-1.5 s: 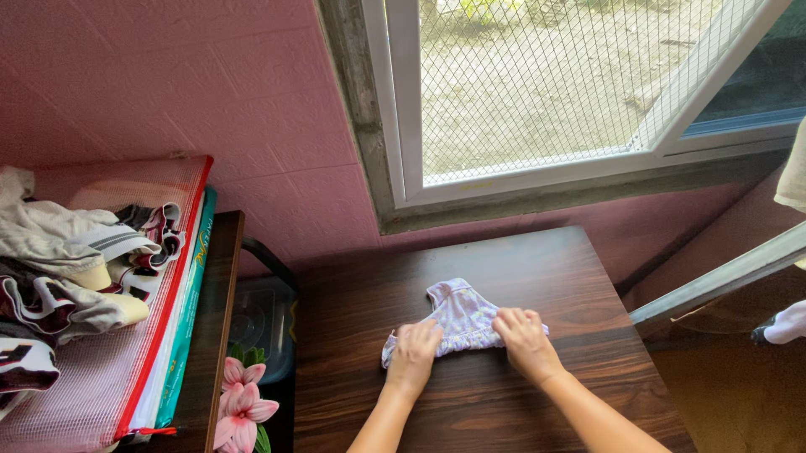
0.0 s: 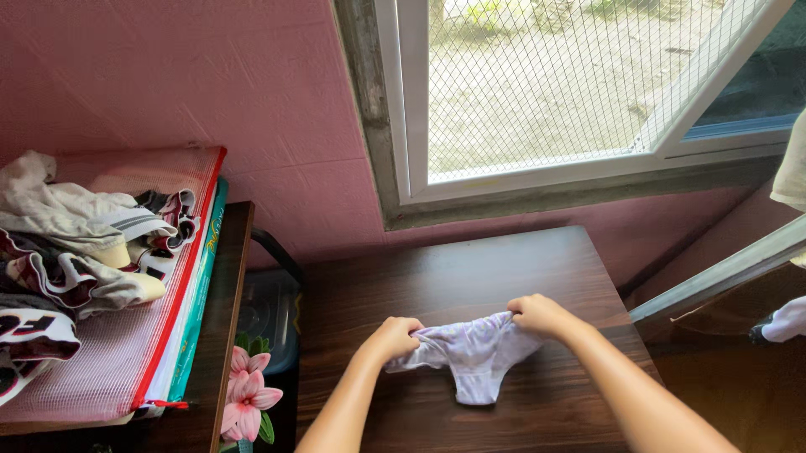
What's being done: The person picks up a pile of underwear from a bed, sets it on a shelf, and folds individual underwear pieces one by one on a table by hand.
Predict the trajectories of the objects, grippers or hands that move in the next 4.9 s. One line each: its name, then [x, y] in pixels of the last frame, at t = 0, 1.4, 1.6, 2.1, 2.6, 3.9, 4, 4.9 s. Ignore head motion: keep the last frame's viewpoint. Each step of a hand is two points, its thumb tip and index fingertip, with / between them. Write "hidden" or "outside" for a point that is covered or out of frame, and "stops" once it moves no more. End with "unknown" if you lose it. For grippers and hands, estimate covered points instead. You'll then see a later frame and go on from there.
lavender floral panties: [471, 352] [487, 334] [489, 332] [481, 329] [483, 333] [460, 344] [455, 347] [452, 349]
left hand: [417, 339]/[426, 331] [452, 321]/[441, 318] [466, 325]/[450, 323] [465, 343]/[461, 326] [473, 353]/[464, 316] [445, 345]/[446, 328] [437, 347]/[441, 334] [429, 370]/[442, 338]
right hand: [516, 317]/[509, 316] [437, 373]/[442, 338] [451, 368]/[454, 338] [474, 374]/[463, 349] [511, 317]/[519, 303] [452, 313]/[459, 309] [452, 310]/[455, 310] [481, 404]/[457, 375]

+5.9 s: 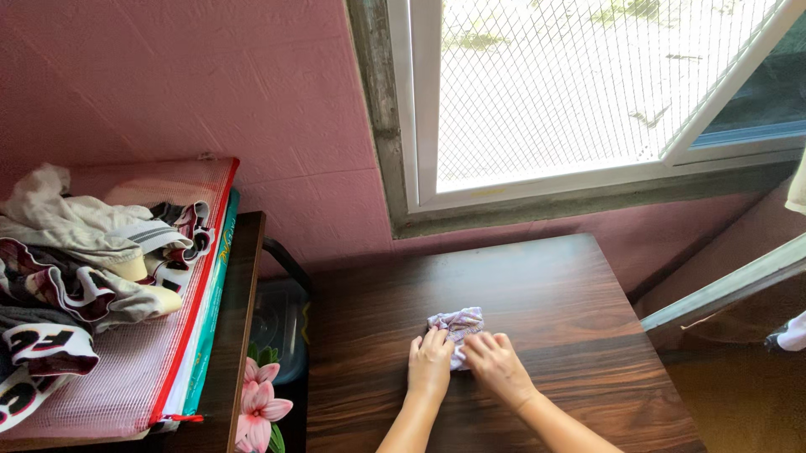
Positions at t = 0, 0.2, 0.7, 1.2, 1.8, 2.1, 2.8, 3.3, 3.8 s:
lavender floral panties: [456, 335] [456, 335] [454, 331] [459, 329] [455, 331] [461, 337] [459, 317] [469, 321] [474, 326]
left hand: [445, 352]/[450, 345] [445, 348]/[450, 341] [455, 335]/[449, 336] [446, 318]/[441, 319] [446, 331]/[437, 320] [446, 338]/[441, 328] [454, 320]/[452, 313] [470, 314]/[477, 299] [473, 319]/[475, 306]
right hand: [467, 362]/[465, 347] [469, 377]/[461, 355] [464, 325]/[461, 324] [463, 320]/[467, 316] [464, 326]/[470, 316] [469, 337]/[471, 326] [473, 326]/[467, 319] [492, 286]/[476, 300] [484, 299]/[484, 301]

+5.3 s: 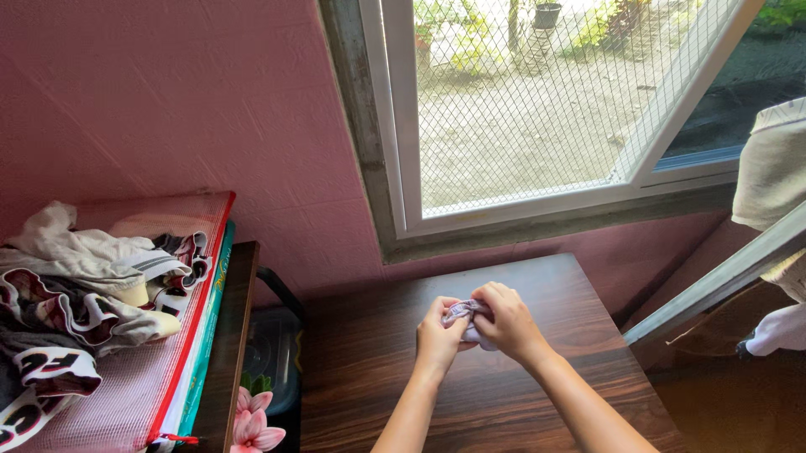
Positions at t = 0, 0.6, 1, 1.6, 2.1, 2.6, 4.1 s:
lavender floral panties: [470, 322] [479, 327] [475, 314] [477, 306] [487, 300] [484, 298] [479, 299]
left hand: [467, 316]/[465, 305] [459, 321]/[462, 310] [452, 314]/[453, 304] [457, 313]/[453, 305] [461, 310]/[457, 304] [464, 304]/[463, 302] [455, 310]/[454, 283]
right hand: [477, 313]/[476, 300] [501, 312]/[488, 319] [484, 326]/[481, 308] [499, 309]/[499, 312] [521, 298]/[525, 298] [506, 306]/[516, 280] [509, 307]/[502, 282]

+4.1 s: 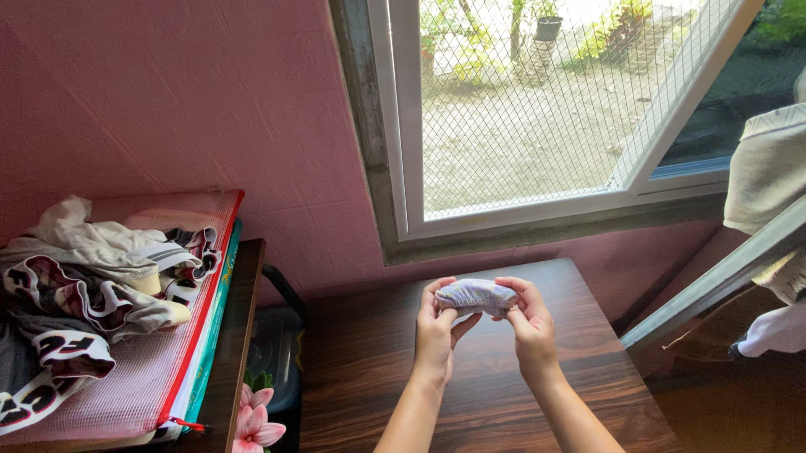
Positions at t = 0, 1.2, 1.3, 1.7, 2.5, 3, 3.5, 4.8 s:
lavender floral panties: [476, 297] [479, 308] [478, 310] [471, 318] [411, 351] [252, 436] outside outside
left hand: [453, 307]/[452, 281] [463, 308]/[465, 302] [464, 309]/[464, 304] [452, 318]/[449, 307] [379, 340]/[373, 340] [216, 420]/[219, 411] outside/[105, 448] [56, 325]/outside
right hand: [505, 305]/[499, 280] [495, 286]/[491, 301] [496, 288]/[491, 303] [491, 309]/[485, 298] [434, 335]/[433, 326] [285, 402]/[287, 388] [188, 435]/[189, 419] [153, 348]/[114, 301]

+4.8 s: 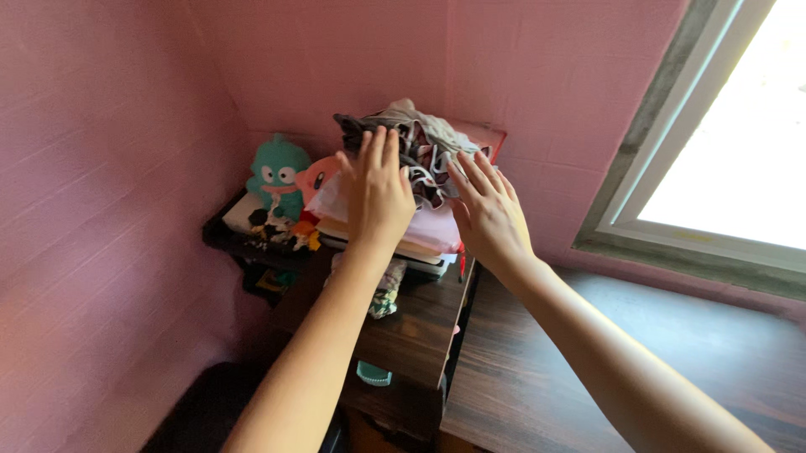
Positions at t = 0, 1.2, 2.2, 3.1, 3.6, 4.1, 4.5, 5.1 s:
patterned boxer briefs with cream waistband: [426, 131] [424, 93] [585, 183] [626, 325] [600, 342] [606, 356] [614, 363] [612, 334]
left hand: [403, 167]/[389, 129] [406, 48]/[409, 33] [556, 104]/[544, 109] [561, 272]/[564, 263] [556, 339]/[547, 318] [559, 364]/[561, 350] [581, 340]/[576, 327] [597, 273]/[631, 284]
right hand: [453, 202]/[450, 162] [440, 152]/[455, 127] [614, 160]/[619, 135] [673, 326]/[673, 295] [673, 361]/[659, 348] [596, 380]/[606, 352] [610, 321]/[613, 328] [635, 314]/[641, 305]

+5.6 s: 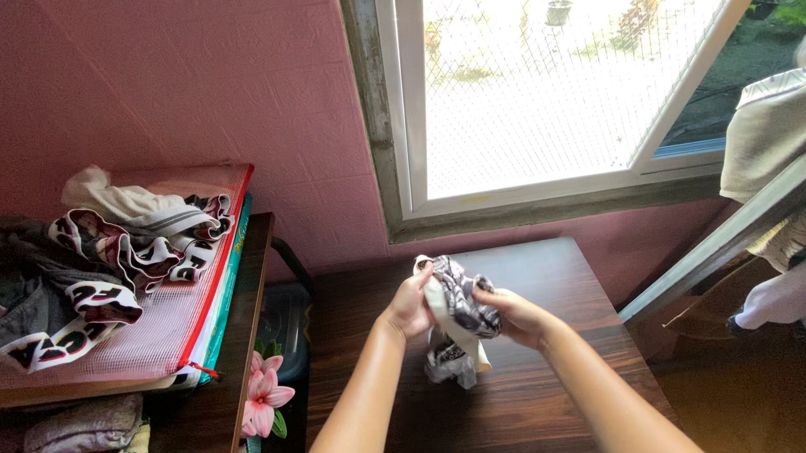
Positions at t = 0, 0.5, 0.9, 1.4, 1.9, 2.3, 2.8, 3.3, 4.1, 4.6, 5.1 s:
patterned boxer briefs with cream waistband: [456, 315] [476, 328] [479, 306] [481, 286] [469, 309] [458, 303] [486, 317] [456, 279] [478, 286] [475, 277] [465, 274]
left hand: [431, 262]/[461, 273] [430, 267]/[439, 285] [460, 297]/[467, 287] [430, 301]/[432, 297] [410, 272]/[435, 271] [460, 271]/[467, 264] [440, 271]/[444, 258] [458, 245]/[478, 244] [413, 275]/[410, 269] [401, 267]/[393, 259] [376, 249]/[385, 237]
right hand: [483, 277]/[463, 298] [475, 287]/[470, 307] [493, 266]/[477, 278] [522, 253]/[513, 256] [532, 274]/[551, 273] [480, 303]/[470, 291] [524, 270]/[525, 255] [488, 256]/[487, 243] [600, 244]/[582, 244] [575, 235]/[578, 233] [573, 244]/[569, 246]

